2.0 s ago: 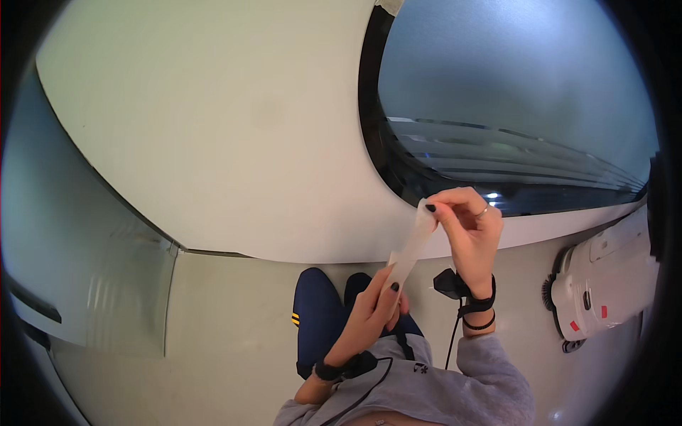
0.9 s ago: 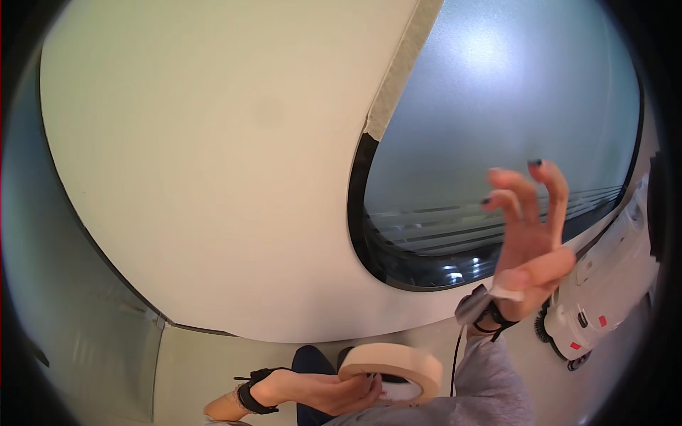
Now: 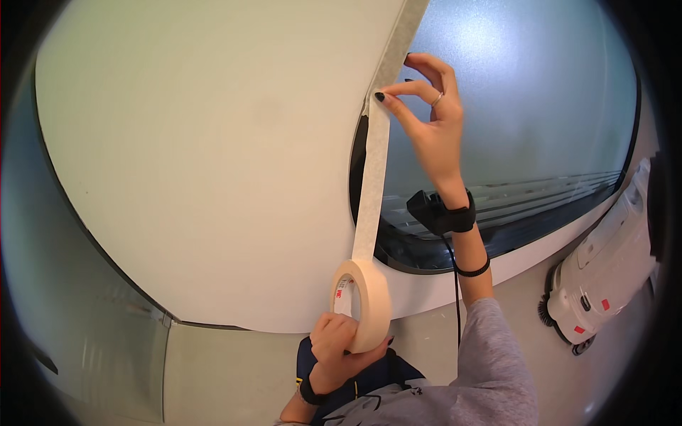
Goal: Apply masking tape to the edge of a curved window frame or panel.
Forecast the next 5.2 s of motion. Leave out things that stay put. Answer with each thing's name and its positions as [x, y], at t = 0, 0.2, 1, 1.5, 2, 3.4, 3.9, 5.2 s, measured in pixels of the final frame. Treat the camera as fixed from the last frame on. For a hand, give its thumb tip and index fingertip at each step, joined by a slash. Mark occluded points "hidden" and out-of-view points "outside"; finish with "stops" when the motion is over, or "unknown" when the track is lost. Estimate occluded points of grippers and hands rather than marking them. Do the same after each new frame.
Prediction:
roll of beige masking tape: [359, 305] [346, 304] [341, 306] [341, 306] [344, 303] [333, 280] [332, 287] [337, 295]
left hand: [381, 338]/[365, 326] [366, 332]/[351, 320] [365, 331]/[345, 329] [360, 332]/[345, 324] [356, 327]/[343, 322] [346, 294]/[330, 292] [339, 303]/[327, 301] [349, 311]/[334, 305]
right hand: [388, 95]/[389, 89] [386, 99]/[387, 93] [386, 105]/[386, 98] [388, 98]/[423, 63] [366, 121]/[405, 60] [372, 97]/[390, 123] [360, 124]/[379, 127] [362, 162]/[358, 175]

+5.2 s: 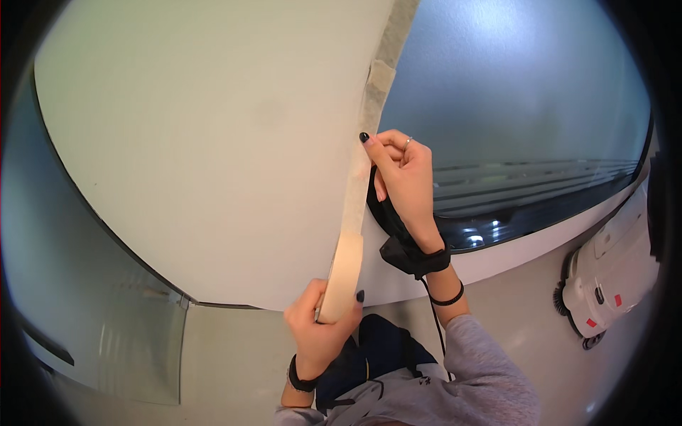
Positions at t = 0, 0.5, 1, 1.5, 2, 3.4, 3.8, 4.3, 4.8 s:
roll of beige masking tape: [342, 279] [347, 274] [347, 279] [345, 271] [344, 265] [338, 266] [336, 259] [335, 275] [334, 266]
left hand: [354, 296]/[338, 290] [361, 290]/[346, 283] [359, 299]/[343, 292] [354, 287]/[340, 283] [357, 283]/[341, 276] [350, 280]/[336, 272] [346, 270]/[335, 271] [340, 290]/[330, 287] [340, 273]/[333, 271]
right hand: [366, 137]/[363, 152] [371, 144]/[385, 133] [380, 140]/[378, 149] [369, 134]/[384, 137] [384, 132]/[383, 141] [383, 137]/[378, 145] [376, 107]/[381, 119] [366, 150]/[366, 171] [362, 143]/[364, 168]

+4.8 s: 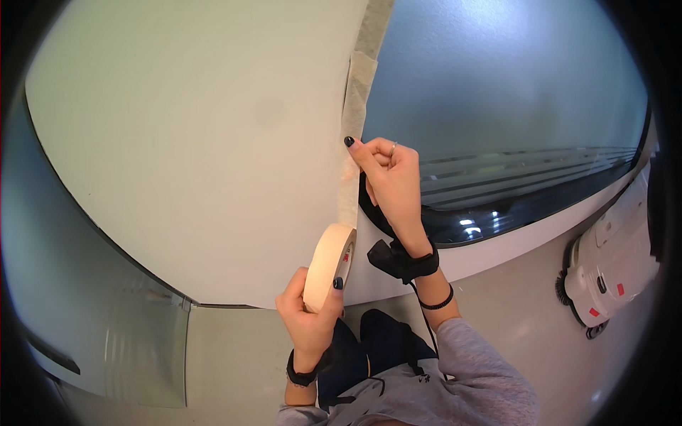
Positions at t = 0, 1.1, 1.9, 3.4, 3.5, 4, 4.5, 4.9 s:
roll of beige masking tape: [330, 267] [322, 272] [320, 271] [347, 254] [356, 256] [367, 246] [359, 257] [379, 263]
left hand: [336, 275]/[330, 272] [328, 281]/[323, 277] [331, 281]/[322, 287] [339, 197]/[311, 177] [343, 168]/[321, 150] [334, 145]/[331, 154] [342, 142]/[340, 151] [374, 180]/[375, 186]
right hand: [355, 139]/[358, 165] [348, 137]/[356, 168] [341, 133]/[349, 165] [342, 170]/[357, 178] [348, 145]/[361, 148] [336, 132]/[359, 110] [336, 125]/[374, 107] [326, 126]/[356, 113]

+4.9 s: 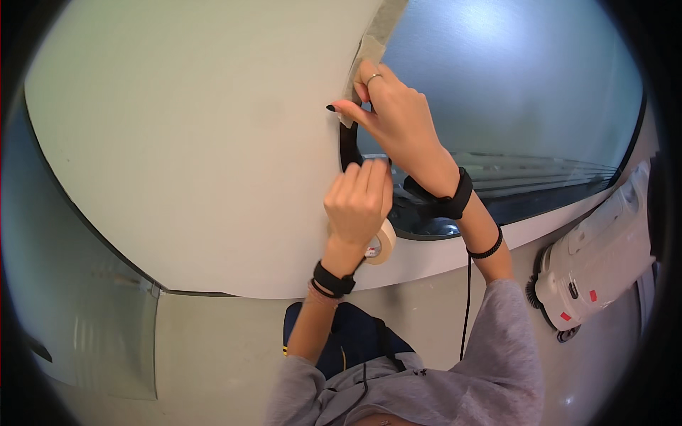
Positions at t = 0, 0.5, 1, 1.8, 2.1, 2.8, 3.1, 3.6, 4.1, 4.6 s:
roll of beige masking tape: [377, 242] [373, 299] [368, 358] [358, 363] [351, 358] [354, 344] [336, 351] [347, 349] [357, 319] [376, 271]
left hand: [377, 160]/[378, 166] [351, 264]/[351, 274] [343, 326]/[339, 328] [346, 347]/[345, 329] [350, 360]/[325, 329] [366, 345]/[351, 336] [346, 349]/[337, 346] [356, 359]/[344, 347] [378, 338]/[365, 331] [408, 299]/[387, 286]
right hand: [339, 102]/[369, 93] [331, 116]/[364, 111] [349, 132]/[349, 122] [346, 337]/[352, 328] [334, 331]/[334, 327] [345, 315]/[346, 306] [352, 305]/[348, 289] [360, 308]/[360, 303] [395, 264]/[396, 261] [369, 112]/[364, 98]

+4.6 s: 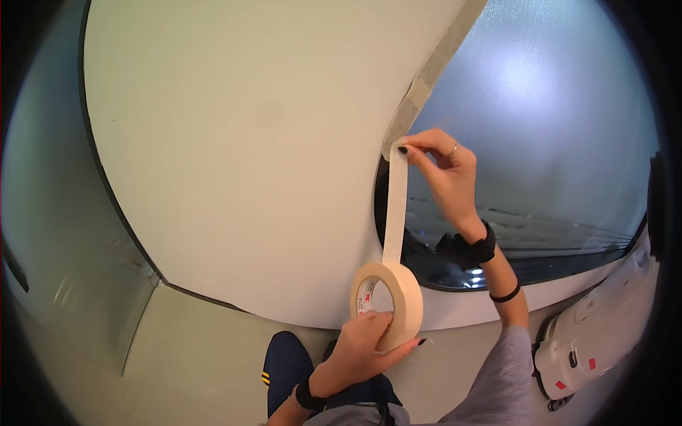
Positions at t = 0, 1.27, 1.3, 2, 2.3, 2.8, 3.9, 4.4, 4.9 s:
roll of beige masking tape: [386, 307] [374, 306] [375, 306] [375, 304] [371, 301] [366, 298] [367, 298] [369, 291] [362, 286]
left hand: [412, 341]/[393, 323] [406, 338]/[386, 319] [406, 338]/[386, 318] [405, 336]/[385, 314] [402, 333]/[382, 312] [397, 327]/[377, 309] [397, 329]/[377, 310] [397, 323]/[379, 305] [390, 312]/[372, 298]
right hand: [407, 149]/[404, 135] [403, 138]/[435, 129] [405, 137]/[437, 129] [401, 135]/[430, 132] [399, 133]/[415, 124] [401, 137]/[404, 153] [397, 138]/[405, 151] [383, 153]/[395, 164] [383, 121]/[396, 150]

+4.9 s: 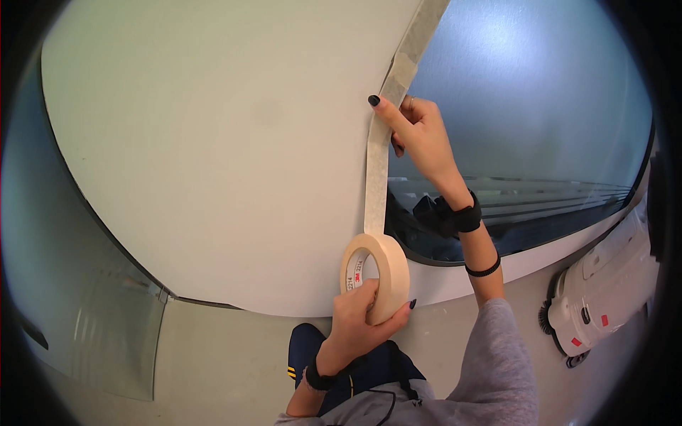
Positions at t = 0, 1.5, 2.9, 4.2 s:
roll of beige masking tape: [374, 280] [371, 267] [386, 245] [375, 262]
left hand: [407, 303]/[387, 291] [389, 284]/[380, 274] [390, 293]/[381, 274] [375, 144]/[360, 140]
right hand: [374, 100]/[391, 129] [396, 220]/[394, 229] [408, 255]/[372, 246] [388, 238]/[357, 251]

